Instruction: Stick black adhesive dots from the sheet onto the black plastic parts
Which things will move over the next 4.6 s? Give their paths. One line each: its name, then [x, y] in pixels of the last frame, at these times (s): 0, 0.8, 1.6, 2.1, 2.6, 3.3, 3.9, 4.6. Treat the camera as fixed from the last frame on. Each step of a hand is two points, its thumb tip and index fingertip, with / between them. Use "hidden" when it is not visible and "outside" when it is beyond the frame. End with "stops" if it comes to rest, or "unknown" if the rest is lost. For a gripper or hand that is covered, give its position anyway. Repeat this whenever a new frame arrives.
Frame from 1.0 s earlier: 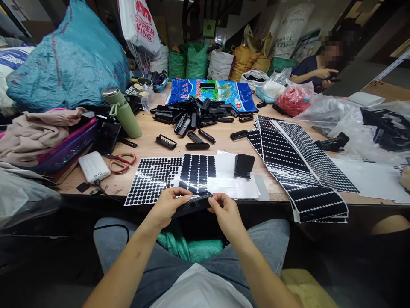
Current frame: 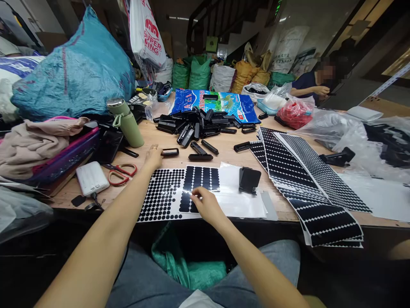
black plastic part: [168, 153] [172, 200] [196, 206] [197, 209] [200, 221] [199, 225] [208, 223] hidden
black plastic part: [201, 157] [201, 157] [201, 157] [201, 157] [201, 157] [201, 157] [201, 157] [188, 159]
left hand: [164, 156]/[165, 153] [175, 190]/[177, 197] [189, 198]/[188, 205] [190, 199]/[190, 206] [198, 205]/[200, 213] [199, 208]/[201, 215] [199, 213]/[200, 224] [185, 160]/[186, 164]
right hand: [193, 196]/[191, 197] [186, 192]/[187, 197] [219, 191]/[220, 191] [217, 198]/[217, 202] [206, 213]/[207, 219] [207, 215]/[207, 220] [207, 215]/[219, 207] [184, 214]/[181, 216]

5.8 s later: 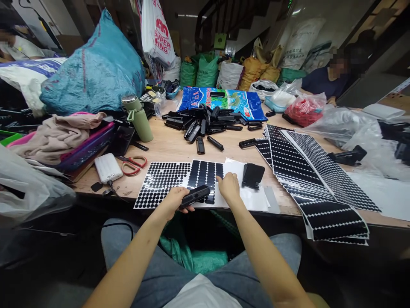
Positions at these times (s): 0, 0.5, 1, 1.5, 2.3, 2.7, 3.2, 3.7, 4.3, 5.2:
black plastic part: [194, 196] [195, 196] [197, 199] [197, 204] [202, 205] hidden hidden hidden hidden hidden
stacked black plastic parts: [192, 131] [192, 131] [192, 131] [192, 131] [192, 131] [192, 131] [187, 133] [167, 161] [183, 179] [198, 182]
left hand: [191, 190]/[191, 195] [190, 190]/[191, 194] [196, 192]/[196, 197] [200, 195]/[202, 200] [201, 201]/[201, 209] [197, 138]/[189, 134] [190, 141]/[186, 130] [167, 163]/[168, 154] [188, 184]/[191, 172] [193, 187]/[196, 174]
right hand: [218, 175]/[222, 177] [223, 180]/[222, 181] [209, 195]/[211, 199] [204, 201]/[205, 206] [206, 200]/[214, 195] [218, 189]/[222, 188] [209, 183]/[211, 183] [181, 181]/[179, 180] [191, 174]/[191, 179] [221, 179]/[222, 180]

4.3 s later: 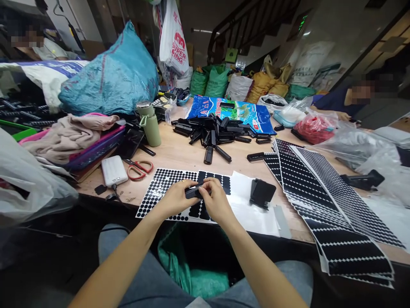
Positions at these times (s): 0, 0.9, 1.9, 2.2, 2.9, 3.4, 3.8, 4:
stacked black plastic parts: [194, 192] [209, 196] [213, 202] [214, 204] [214, 205] [222, 223] [239, 245] [204, 232]
left hand: [198, 198]/[201, 184] [203, 201]/[206, 186] [206, 209]/[215, 193] [207, 211]/[216, 195] [211, 213]/[215, 196] [210, 209]/[209, 195] [219, 256]/[213, 208] [201, 235]/[201, 223]
right hand: [202, 187]/[202, 193] [229, 193]/[231, 193] [227, 196]/[230, 202] [229, 199]/[230, 205] [237, 199]/[241, 194] [236, 215]/[233, 216] [249, 228]/[245, 230] [220, 205]/[213, 211]

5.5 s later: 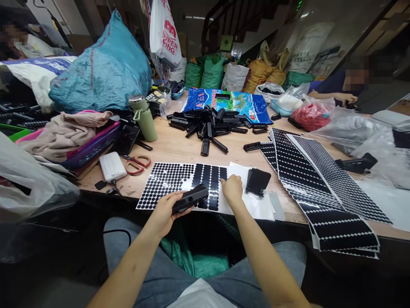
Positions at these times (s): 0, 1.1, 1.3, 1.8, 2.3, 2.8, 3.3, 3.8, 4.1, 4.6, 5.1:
stacked black plastic parts: [190, 199] [196, 202] [197, 202] [199, 203] [205, 202] [189, 213] [186, 207] [163, 187] [162, 189] [169, 188] [211, 204]
left hand: [183, 194]/[187, 192] [197, 193]/[203, 190] [198, 193]/[204, 191] [200, 194]/[206, 192] [195, 196]/[203, 194] [185, 215]/[186, 205] [178, 211]/[178, 200] [158, 187]/[157, 183] [160, 188]/[159, 185] [165, 189]/[167, 184] [213, 197]/[218, 197]
right hand: [223, 178]/[228, 178] [204, 197]/[205, 202] [204, 197]/[205, 203] [205, 198]/[205, 203] [216, 190]/[219, 186] [209, 197]/[205, 202] [198, 188]/[198, 184] [180, 181]/[178, 184] [178, 182]/[177, 185] [213, 181]/[211, 185] [219, 203]/[217, 202]

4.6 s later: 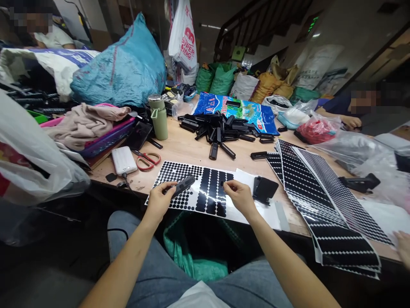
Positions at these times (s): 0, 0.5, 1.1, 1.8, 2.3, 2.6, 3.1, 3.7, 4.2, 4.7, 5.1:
stacked black plastic parts: [181, 186] [224, 206] [229, 208] [229, 209] [231, 211] [233, 213] [230, 210] [226, 208] [229, 209] [230, 209] [232, 205]
left hand: [178, 186]/[179, 182] [227, 199]/[230, 200] [230, 201]/[233, 206] [230, 201]/[232, 206] [234, 206]/[235, 210] [232, 205]/[233, 209] [223, 198]/[225, 201] [223, 198]/[223, 198] [231, 201]/[231, 199] [231, 201]/[229, 198] [228, 199]/[227, 196]
right hand: [225, 184]/[222, 187] [233, 205]/[229, 204] [238, 203]/[234, 207] [238, 209]/[232, 207] [241, 212]/[237, 212] [242, 210]/[240, 212] [253, 204]/[249, 208] [244, 205]/[241, 209] [242, 206]/[239, 211] [241, 207]/[236, 211] [240, 215]/[234, 201]

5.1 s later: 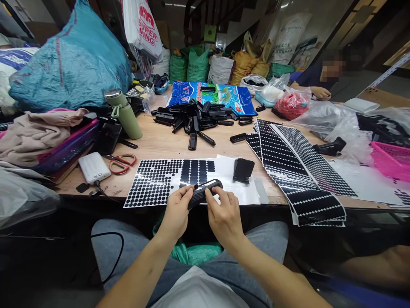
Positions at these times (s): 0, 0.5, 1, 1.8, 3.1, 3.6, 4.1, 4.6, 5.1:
stacked black plastic parts: [202, 193] [201, 196] [188, 190] [189, 191] [191, 201] [195, 212] [203, 230] hidden hidden
black plastic part: [207, 139] [207, 139] [207, 139] [207, 139] [207, 139] [207, 139] [207, 139] [207, 139] [206, 149]
left hand: [197, 188]/[198, 185] [193, 189]/[194, 187] [183, 186]/[182, 183] [183, 186]/[184, 183] [192, 200]/[196, 192] [198, 211]/[203, 203] [201, 218]/[203, 211] [208, 150]/[209, 148] [212, 144]/[209, 148]
right hand: [212, 201]/[205, 189] [205, 191]/[208, 179] [213, 170]/[215, 169] [204, 184]/[208, 187] [194, 194]/[195, 195] [198, 204]/[199, 206] [204, 214]/[203, 217] [223, 201]/[224, 206] [234, 185]/[234, 190]

